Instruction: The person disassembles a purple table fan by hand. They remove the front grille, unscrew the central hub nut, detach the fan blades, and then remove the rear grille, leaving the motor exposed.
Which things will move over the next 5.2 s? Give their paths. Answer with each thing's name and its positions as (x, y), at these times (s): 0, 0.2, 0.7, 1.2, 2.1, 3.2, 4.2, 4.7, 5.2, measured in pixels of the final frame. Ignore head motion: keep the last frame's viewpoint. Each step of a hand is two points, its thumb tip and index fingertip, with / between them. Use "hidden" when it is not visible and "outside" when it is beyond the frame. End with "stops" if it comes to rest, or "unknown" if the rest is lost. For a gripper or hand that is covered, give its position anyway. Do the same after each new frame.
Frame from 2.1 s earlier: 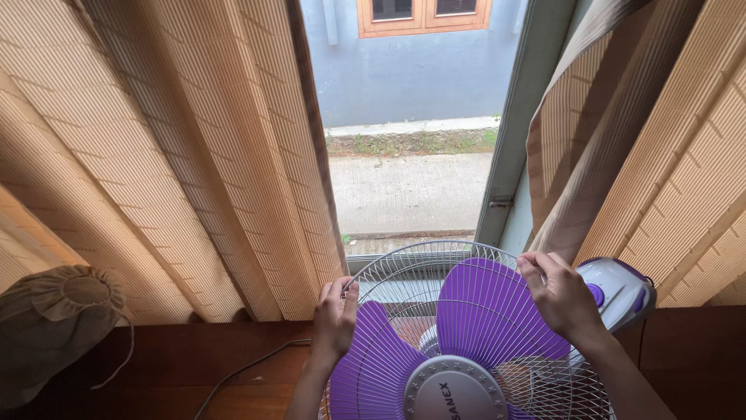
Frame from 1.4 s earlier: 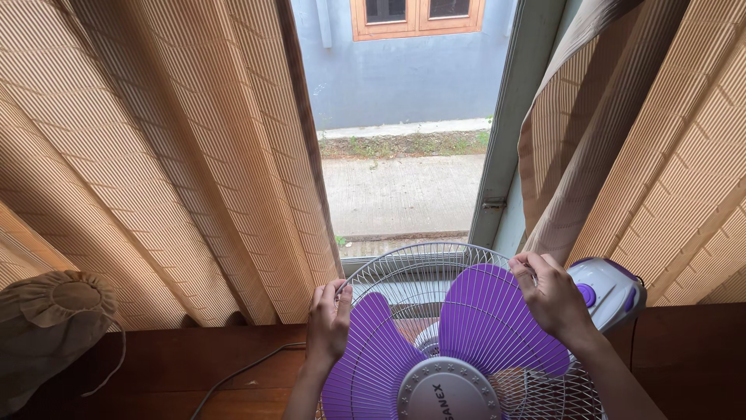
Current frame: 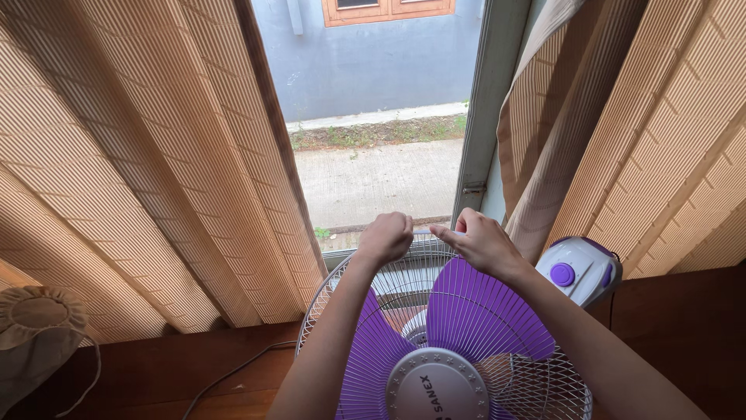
round wire front grille with SANEX badge: (441, 367) (440, 369) (441, 370) (445, 372) (447, 370) (434, 373) (428, 375) (416, 374) (416, 374)
white plastic grille rim ring: (443, 362) (442, 364) (444, 364) (449, 366) (454, 363) (449, 361) (441, 364) (436, 364) (429, 372)
left hand: (407, 218)/(403, 241) (407, 215)/(403, 235) (408, 214)/(405, 235) (332, 259)/(331, 285) (336, 260)/(332, 291) (322, 312)/(317, 302) (306, 310)/(307, 309) (292, 359)/(288, 354) (282, 381)/(279, 371)
right hand: (433, 230)/(461, 239) (433, 231)/(463, 240) (434, 231)/(464, 241) (375, 234)/(400, 244) (348, 254)/(383, 252) (339, 253)/(370, 257) (560, 315)/(562, 297) (580, 328)/(569, 317) (563, 333)/(551, 317)

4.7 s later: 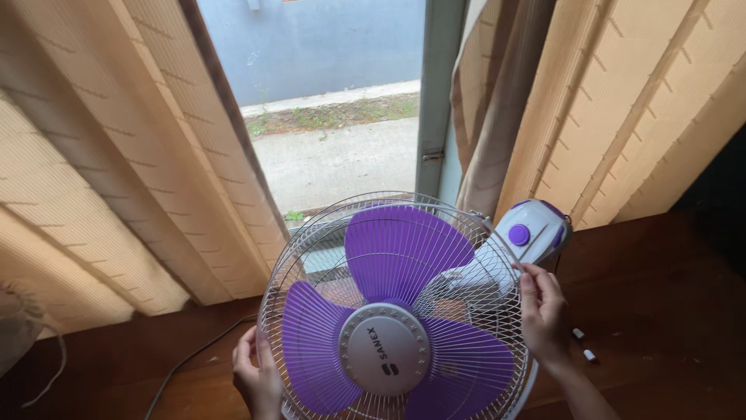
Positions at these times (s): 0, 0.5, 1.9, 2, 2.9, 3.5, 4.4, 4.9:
round wire front grille with SANEX badge: (388, 333) (388, 333) (388, 333) (388, 333) (388, 333) (388, 333) (388, 333) (373, 343)
white plastic grille rim ring: (399, 321) (391, 329) (181, 397) (140, 411) outside outside outside outside
left hand: (262, 331)/(259, 328) (255, 353)/(252, 344) outside outside outside outside (214, 387)/(200, 376) (272, 337)/(257, 340)
right hand: (526, 275)/(517, 267) (509, 279)/(500, 268) (330, 340)/(317, 313) (298, 351)/(284, 325) (235, 395)/(222, 396) (275, 386)/(288, 380) (268, 398)/(265, 372) (469, 302)/(489, 281)

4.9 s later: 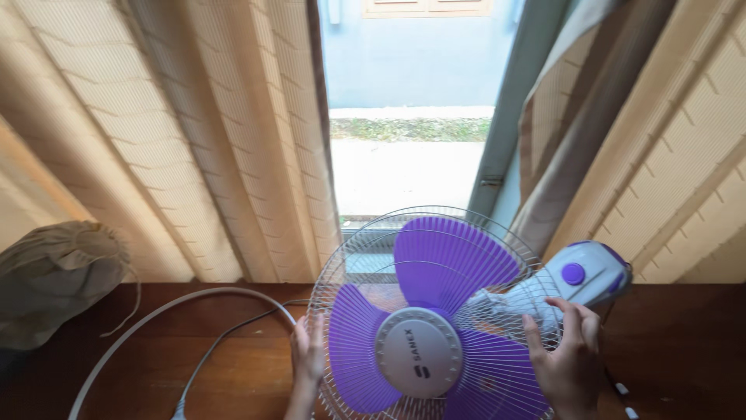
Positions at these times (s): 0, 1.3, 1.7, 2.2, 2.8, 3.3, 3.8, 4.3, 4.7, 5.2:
round wire front grille with SANEX badge: (422, 338) (428, 340) (414, 347) (325, 335) outside (193, 402) (209, 399) (215, 392) (213, 386) (192, 382)
left hand: (317, 316)/(300, 317) (313, 313)/(303, 316) (288, 322)/(287, 330) (134, 374)/(138, 350) outside outside outside outside outside outside
right hand: (527, 317)/(550, 300) (538, 317)/(559, 300) (529, 314)/(533, 295) (474, 303)/(467, 268) (349, 376)/(346, 351) (320, 343)/(306, 348) (318, 345)/(310, 351) (320, 344)/(316, 349) (315, 355)/(315, 355) (308, 379)/(298, 366)

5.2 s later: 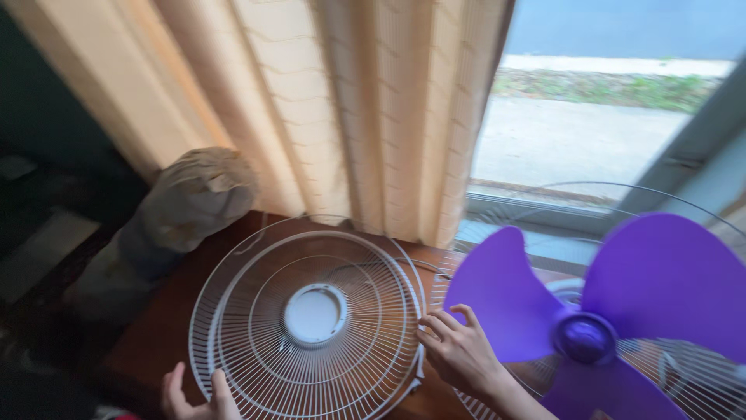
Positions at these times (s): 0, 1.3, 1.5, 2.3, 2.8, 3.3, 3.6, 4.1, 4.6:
purple three-blade fan propeller: (585, 336) (582, 337) (582, 336) (582, 333) (582, 331) (578, 333) (579, 330) (576, 327) (567, 336)
left hand: (218, 370)/(185, 364) (555, 364)/(555, 309) (552, 363)/(559, 310) (555, 363)/(557, 312) (556, 363)/(555, 311) (562, 366)/(554, 312) (560, 365)/(546, 314) (567, 366)/(540, 323) (555, 380)/(528, 344)
right hand: (428, 349)/(419, 334) (601, 382)/(622, 354) (591, 370)/(606, 335) (569, 359)/(574, 327) (561, 356)/(581, 330) (563, 352)/(594, 342) (554, 348)/(595, 345) (551, 336)/(597, 356) (579, 365)/(584, 328)

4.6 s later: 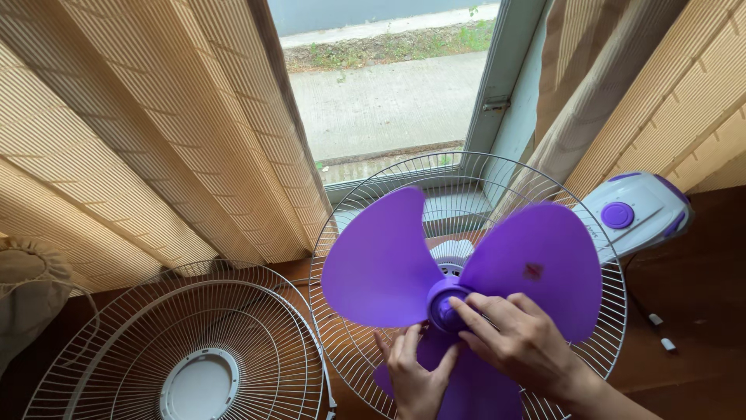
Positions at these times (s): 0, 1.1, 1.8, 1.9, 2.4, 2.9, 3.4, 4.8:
left hand: (457, 345)/(427, 320) (448, 345)/(432, 328) (439, 328)/(453, 273) (439, 330)/(450, 276) (445, 332)/(434, 281) (453, 335)/(425, 289) (453, 332)/(423, 291) (446, 325)/(420, 298)
right hand: (463, 336)/(454, 300) (440, 336)/(484, 319) (467, 332)/(455, 299) (467, 329)/(459, 301) (441, 331)/(482, 322) (466, 332)/(452, 299) (449, 327)/(476, 310) (440, 321)/(468, 303)

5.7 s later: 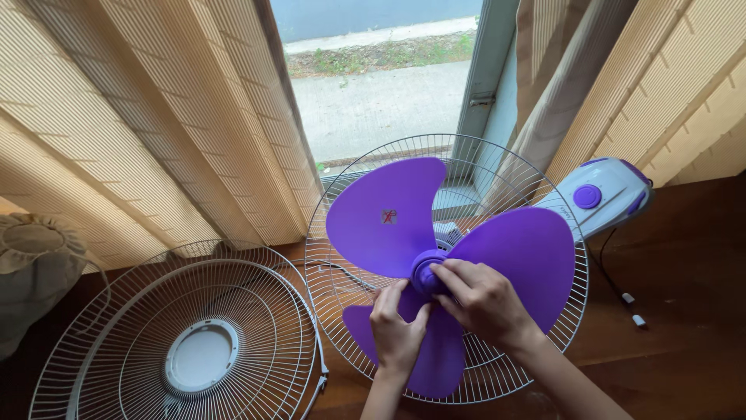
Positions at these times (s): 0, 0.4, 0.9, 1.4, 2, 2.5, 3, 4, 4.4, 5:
left hand: (427, 304)/(406, 282) (424, 306)/(410, 289) (424, 307)/(410, 291) (430, 312)/(407, 305) (425, 299)/(418, 254) stops
right hand: (442, 298)/(437, 265) (427, 304)/(449, 272) (436, 298)/(427, 267) (422, 302)/(452, 273) (447, 294)/(428, 268) (428, 298)/(449, 276) (448, 288)/(420, 272) (446, 296)/(418, 265) (429, 298)/(441, 268) (448, 292)/(417, 269)

